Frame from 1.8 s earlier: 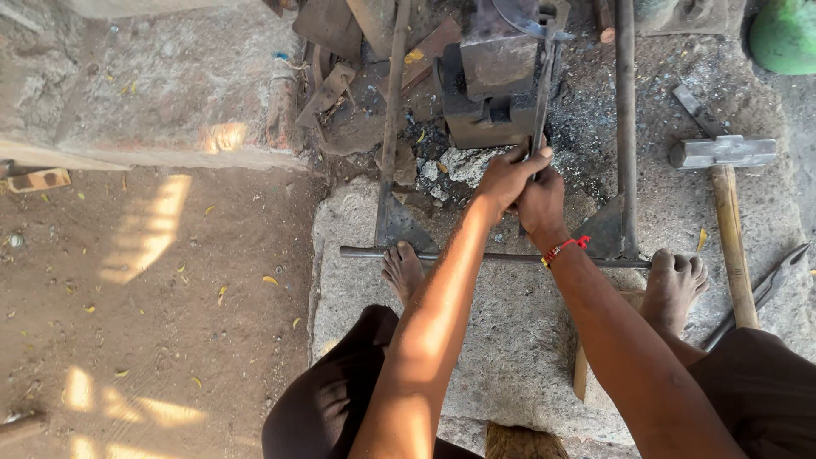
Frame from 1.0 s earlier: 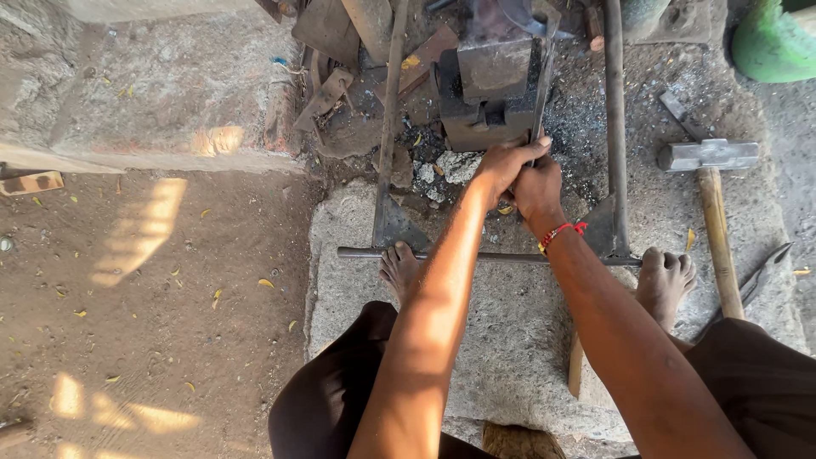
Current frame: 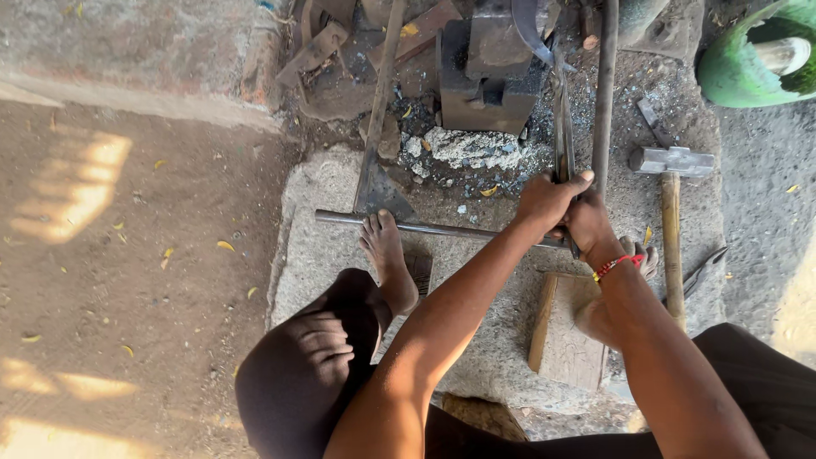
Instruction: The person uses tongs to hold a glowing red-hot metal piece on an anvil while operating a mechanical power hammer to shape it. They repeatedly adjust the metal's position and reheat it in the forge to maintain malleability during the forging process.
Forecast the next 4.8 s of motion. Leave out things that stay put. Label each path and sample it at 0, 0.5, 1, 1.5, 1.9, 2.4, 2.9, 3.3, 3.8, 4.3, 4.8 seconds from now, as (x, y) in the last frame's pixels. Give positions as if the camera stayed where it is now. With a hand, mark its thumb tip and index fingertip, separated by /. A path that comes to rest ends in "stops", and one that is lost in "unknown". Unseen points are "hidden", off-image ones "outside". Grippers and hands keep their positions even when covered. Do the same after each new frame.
long iron tongs: (562, 140) (563, 146) (567, 115) (562, 92) (555, 77) (559, 84) (566, 93) (566, 95) (566, 97) (568, 95) (574, 97)
dark grey sickle blade: (527, 31) (512, 34) (516, 13) (523, 5) outside (530, 1) (527, 7) (521, 7) stops
left hand: (591, 175)/(570, 195) (592, 186)/(569, 197) (594, 145)/(578, 166) (578, 141)/(573, 156) (568, 117)/(559, 141) (577, 126)/(569, 148) (585, 137)/(579, 151) (587, 142)/(584, 156) (590, 143)/(586, 158) (591, 143)/(586, 158) (598, 146)/(590, 168)
right hand: (561, 199)/(556, 197) (572, 216)/(572, 205) (571, 171)/(563, 170) (560, 149)/(548, 156) (547, 125)/(538, 139) (551, 137)/(544, 139) (559, 144)/(549, 151) (564, 149)/(553, 158) (563, 152)/(555, 158) (567, 154)/(558, 162) (574, 159)/(566, 165)

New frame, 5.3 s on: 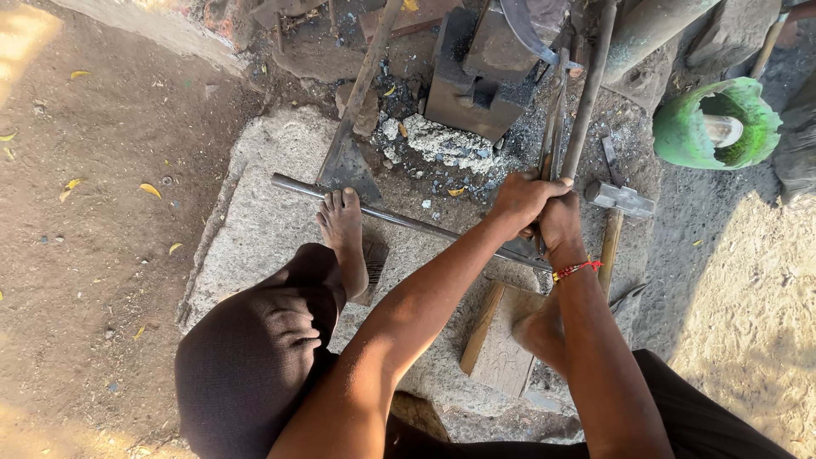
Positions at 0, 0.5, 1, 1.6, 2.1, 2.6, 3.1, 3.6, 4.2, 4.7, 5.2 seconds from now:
long iron tongs: (552, 134) (555, 149) (554, 152) (546, 132) (537, 123) (527, 118) (529, 116) (544, 104) (543, 113) (535, 107) (539, 99)
dark grey sickle blade: (523, 31) (516, 34) (512, 37) (515, 32) (512, 32) (506, 30) (517, 27) (547, 18) (555, 25) (550, 29) (558, 21)
left hand: (567, 185)/(555, 199) (576, 192)/(565, 200) (575, 198)/(560, 204) (562, 183)/(551, 191) (550, 174)/(538, 191) (540, 171)/(525, 191) (537, 162)/(527, 175) (544, 149)/(530, 158) (531, 161)/(520, 171) (527, 158)/(512, 165) (530, 145)/(515, 153)
right hand: (538, 189)/(530, 193) (543, 201)/(539, 198) (549, 204)/(541, 201) (534, 189)/(526, 188) (519, 180)/(512, 184) (508, 180)/(502, 188) (503, 172)/(492, 177) (505, 158)/(498, 160) (498, 172)/(490, 168) (491, 164)/(485, 163) (493, 152)/(485, 148)

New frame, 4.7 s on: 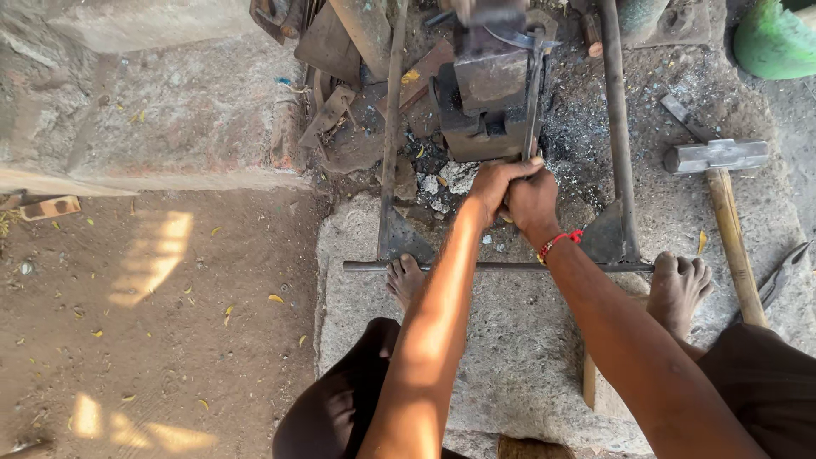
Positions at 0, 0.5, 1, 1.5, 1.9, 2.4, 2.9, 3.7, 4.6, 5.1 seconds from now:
long iron tongs: (533, 108) (535, 99) (534, 106) (538, 131) (545, 152) (529, 130) (540, 138) (580, 189) (705, 175) (706, 95)
dark grey sickle blade: (510, 38) (515, 27) (502, 35) (508, 64) (491, 72) (492, 61) (486, 68) (487, 91) (727, 82) outside
left hand: (536, 162)/(535, 170) (535, 149)/(536, 157) (540, 159)/(538, 172) (555, 181)/(551, 202) (566, 201)/(562, 219) (550, 169)/(543, 197) (566, 184)/(561, 200) (619, 240)/(611, 254) (447, 314)/(436, 305) (430, 299)/(419, 278)
right hand: (515, 177)/(512, 177) (512, 165)/(507, 164) (517, 172)/(515, 179) (533, 196)/(527, 201) (548, 215)/(543, 218) (530, 187)/(526, 200) (545, 197)/(541, 202) (595, 250)/(588, 253) (667, 205)/(679, 208) (679, 121)/(683, 121)

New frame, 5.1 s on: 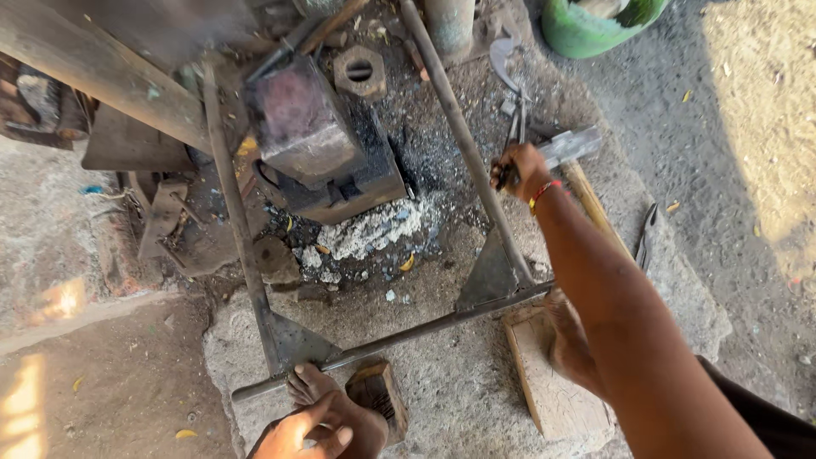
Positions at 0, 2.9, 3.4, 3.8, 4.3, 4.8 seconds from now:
long iron tongs: (515, 134) (612, 189) (599, 188) (589, 183) (673, 187) (694, 177)
dark grey sickle blade: (498, 61) (500, 141) stops
right hand: (504, 159)/(507, 159) (656, 155)/(649, 161) (639, 155)/(636, 163) (635, 149)/(626, 158) (703, 157)/(698, 166) (721, 157)/(717, 169)

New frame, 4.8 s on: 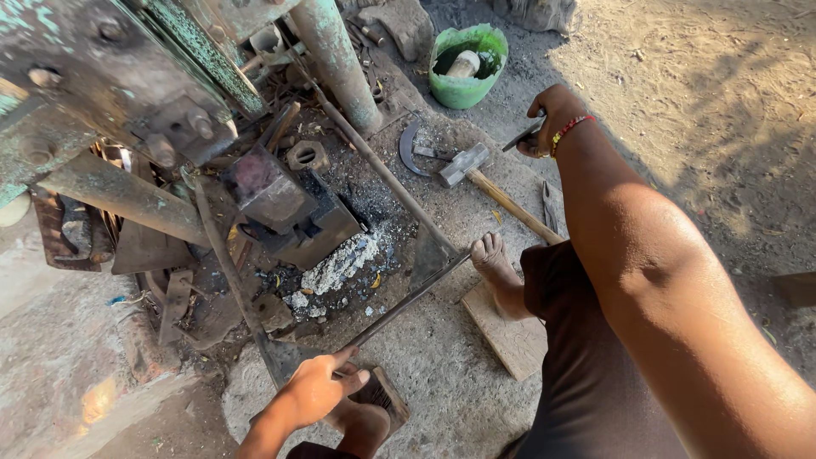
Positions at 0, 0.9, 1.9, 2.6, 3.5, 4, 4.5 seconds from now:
long iron tongs: (525, 133) (458, 96) (432, 135) (414, 153) (470, 169) (366, 199) (340, 202)
red-hot sickle blade: hidden hidden (425, 104) (412, 140) (394, 141) (282, 155) (258, 195)
left hand: (365, 375)/(349, 347) (344, 414)/(322, 379) (376, 437)/(367, 411) (394, 414)/(384, 397) (370, 413)/(359, 369) (356, 447)/(344, 396) (361, 455)/(348, 409)
right hand: (531, 112)/(538, 123) (463, 121)/(461, 116) (436, 154)/(434, 144) (416, 158)/(410, 151) (515, 186)/(491, 176) (402, 226)/(386, 216) (378, 224)/(358, 205)

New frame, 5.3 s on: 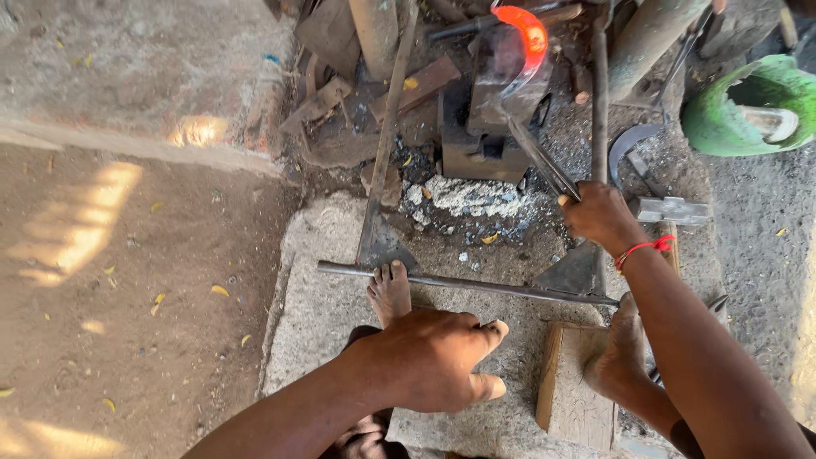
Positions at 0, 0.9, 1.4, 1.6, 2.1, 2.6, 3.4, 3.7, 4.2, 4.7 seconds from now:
long iron tongs: (541, 159) (555, 158) (547, 150) (541, 164) (547, 142) (556, 140) (590, 166) (591, 179) (589, 166) (583, 153)
red-hot sickle blade: (533, 38) (512, 63) (509, 60) (514, 28) (521, 22) (534, 66) (524, 57) (521, 66) (508, 48) (503, 39)
left hand: (501, 389)/(489, 328) (496, 365)/(484, 301) (484, 332)/(472, 282) (517, 238)/(490, 218) (552, 173)/(542, 192) (569, 174)/(559, 197) (618, 200)/(611, 213) (624, 211)/(618, 220) (624, 203)/(619, 211) (613, 184)/(608, 197)
right hand: (562, 207)/(572, 205) (535, 210)/(541, 198) (536, 203)/(536, 193) (522, 207)/(521, 200) (532, 182)/(521, 187) (550, 185)/(540, 190) (600, 213)/(588, 212) (607, 226)/(596, 226) (605, 219)/(596, 218) (593, 199)/(583, 200)

